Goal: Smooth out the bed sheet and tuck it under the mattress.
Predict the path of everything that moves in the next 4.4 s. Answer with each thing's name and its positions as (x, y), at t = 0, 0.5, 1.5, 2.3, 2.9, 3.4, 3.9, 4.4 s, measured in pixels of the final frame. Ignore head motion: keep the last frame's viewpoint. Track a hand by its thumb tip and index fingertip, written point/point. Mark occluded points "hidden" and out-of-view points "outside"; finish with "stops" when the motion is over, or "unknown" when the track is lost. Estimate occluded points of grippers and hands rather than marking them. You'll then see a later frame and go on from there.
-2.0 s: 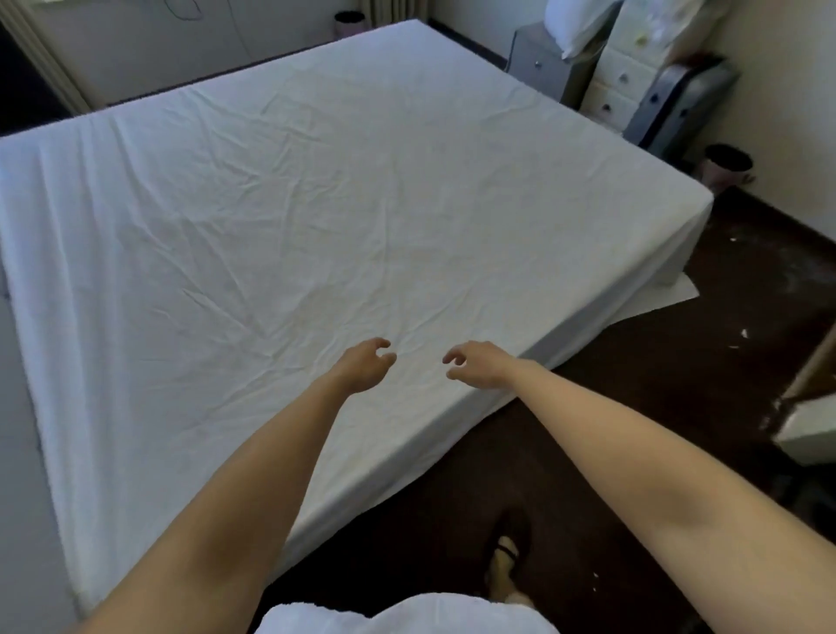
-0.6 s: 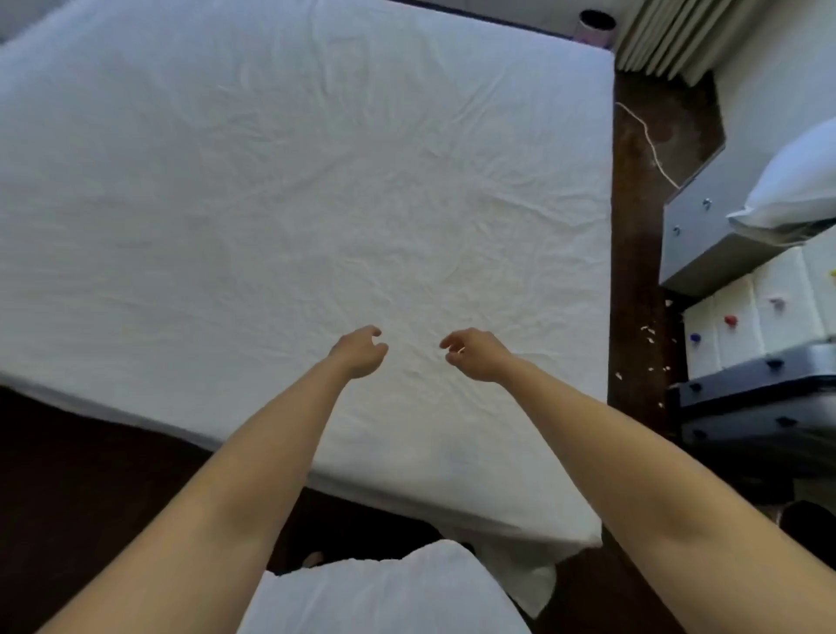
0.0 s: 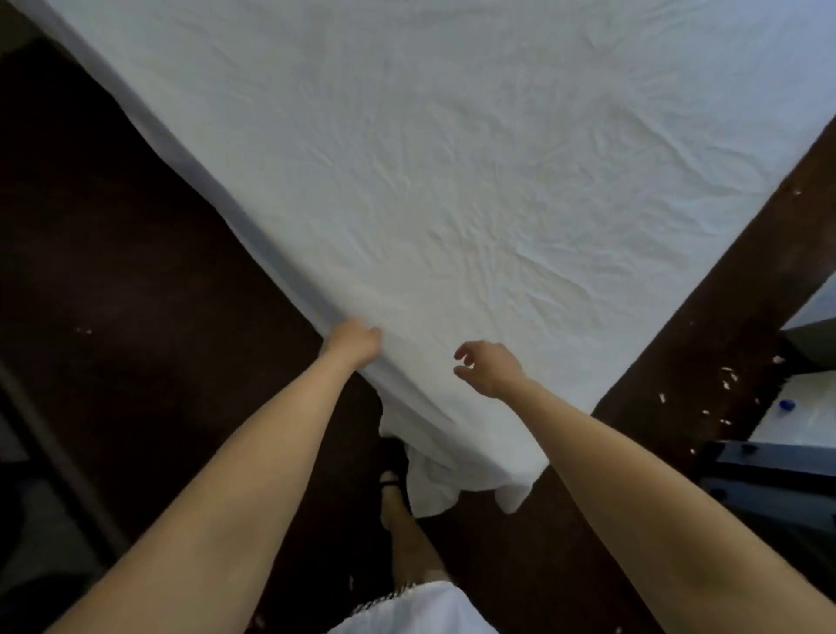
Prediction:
white bed sheet: (457, 170) (488, 316) (510, 368) (503, 386) (530, 363) (520, 364) (516, 363) (511, 369)
left hand: (375, 327)/(363, 337) (461, 415)/(448, 426) (471, 467)/(462, 446) (519, 481)/(523, 480) (526, 485)/(526, 457) (521, 484)/(520, 472) (504, 466)/(507, 474) (496, 473)/(501, 464)
right hand: (456, 366)/(456, 358) (478, 443)/(484, 441) (526, 520)/(518, 495) (482, 500)/(483, 484) (543, 466)/(541, 473) (535, 448)/(531, 442) (537, 443)/(519, 438) (546, 440)/(527, 432)

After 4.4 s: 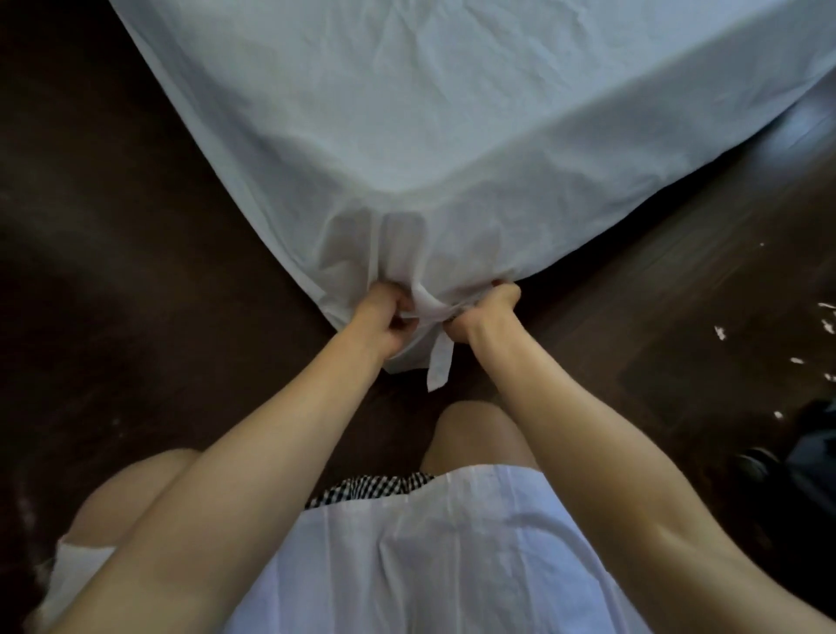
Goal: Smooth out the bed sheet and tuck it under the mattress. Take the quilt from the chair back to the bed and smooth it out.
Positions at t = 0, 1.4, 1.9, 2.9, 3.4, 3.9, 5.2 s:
white bed sheet: (438, 131) outside outside outside outside outside outside
left hand: (404, 310)/(410, 287) (287, 217)/(304, 226) unknown
right hand: (499, 276)/(468, 265) (500, 267)/(488, 291) unknown

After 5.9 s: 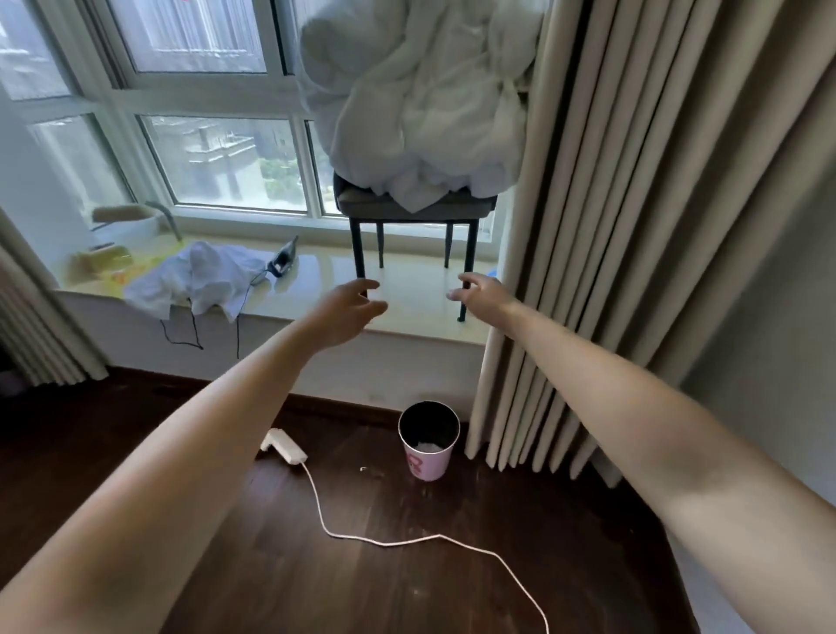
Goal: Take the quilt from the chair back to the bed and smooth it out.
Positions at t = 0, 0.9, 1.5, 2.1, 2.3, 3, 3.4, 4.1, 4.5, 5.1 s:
white quilt: (418, 98) (418, 98) (428, 112) (432, 121) (431, 123) (419, 139) (426, 138) (428, 138) (418, 145) (357, 139)
left hand: (386, 303)/(378, 286) (407, 42)/outside (414, 38)/outside (396, 46)/(392, 41) (395, 56)/(393, 49) (430, 66)/(391, 39) (447, 64)/(397, 45) (407, 71)/(398, 58) (397, 94)/(389, 79) (287, 49)/(284, 30)
right hand: (446, 289)/(457, 276) (461, 19)/(522, 19) (461, 38)/(520, 24) (468, 49)/(524, 26) (475, 48)/(515, 43) (435, 39)/(449, 39) (428, 23)/(426, 49) outside/(513, 20) (452, 33)/(466, 33) outside

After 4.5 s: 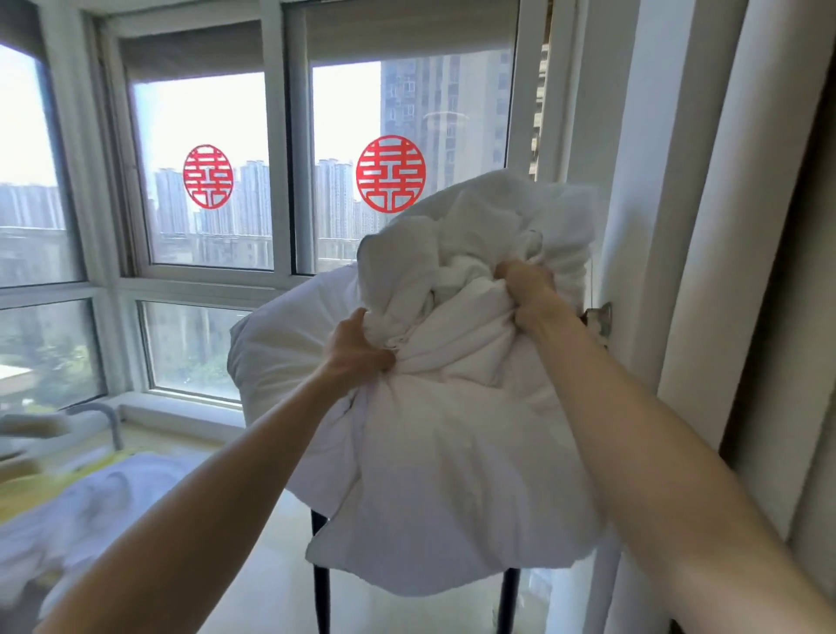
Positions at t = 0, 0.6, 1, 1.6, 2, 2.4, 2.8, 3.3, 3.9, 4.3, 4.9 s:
white quilt: (431, 386) (253, 469) hidden hidden hidden hidden hidden hidden hidden hidden hidden
left hand: (392, 359)/(383, 330) (64, 350)/(83, 304) unknown
right hand: (489, 274)/(508, 270) (250, 224)/(279, 194) unknown

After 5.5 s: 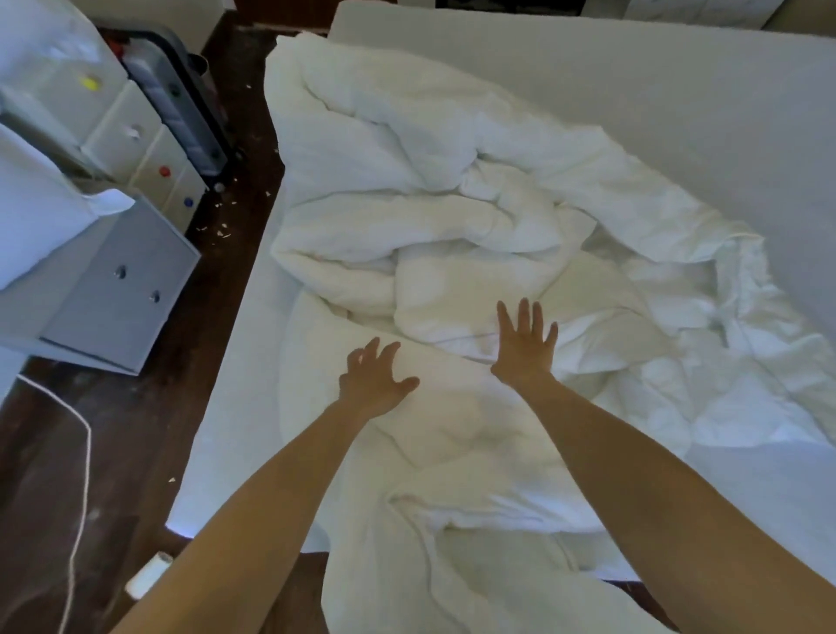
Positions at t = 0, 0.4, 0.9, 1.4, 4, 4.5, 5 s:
white quilt: (470, 307) (505, 303) (631, 284) (676, 301) outside outside outside
left hand: (415, 375)/(392, 341) (497, 370)/(465, 326) outside/(749, 264) outside/(811, 354) outside outside outside
right hand: (502, 363)/(505, 309) (558, 279)/(552, 286) outside outside outside unknown

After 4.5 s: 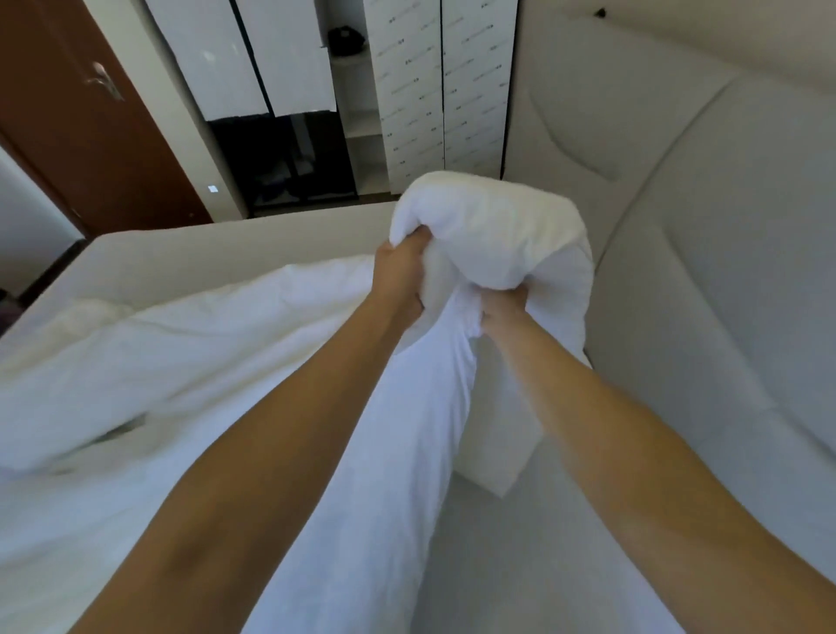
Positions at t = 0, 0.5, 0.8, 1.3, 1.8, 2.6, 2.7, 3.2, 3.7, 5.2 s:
white quilt: (300, 379) (405, 407) (369, 434) (369, 434) (369, 434) (154, 478) (129, 484) (115, 488) outside outside
left hand: (429, 225)/(436, 232) (470, 292)/(459, 280) (439, 380)/(436, 371) outside/(8, 592) outside (25, 554)/(44, 550) (40, 557)/(58, 554) (84, 494)/(86, 489) outside outside

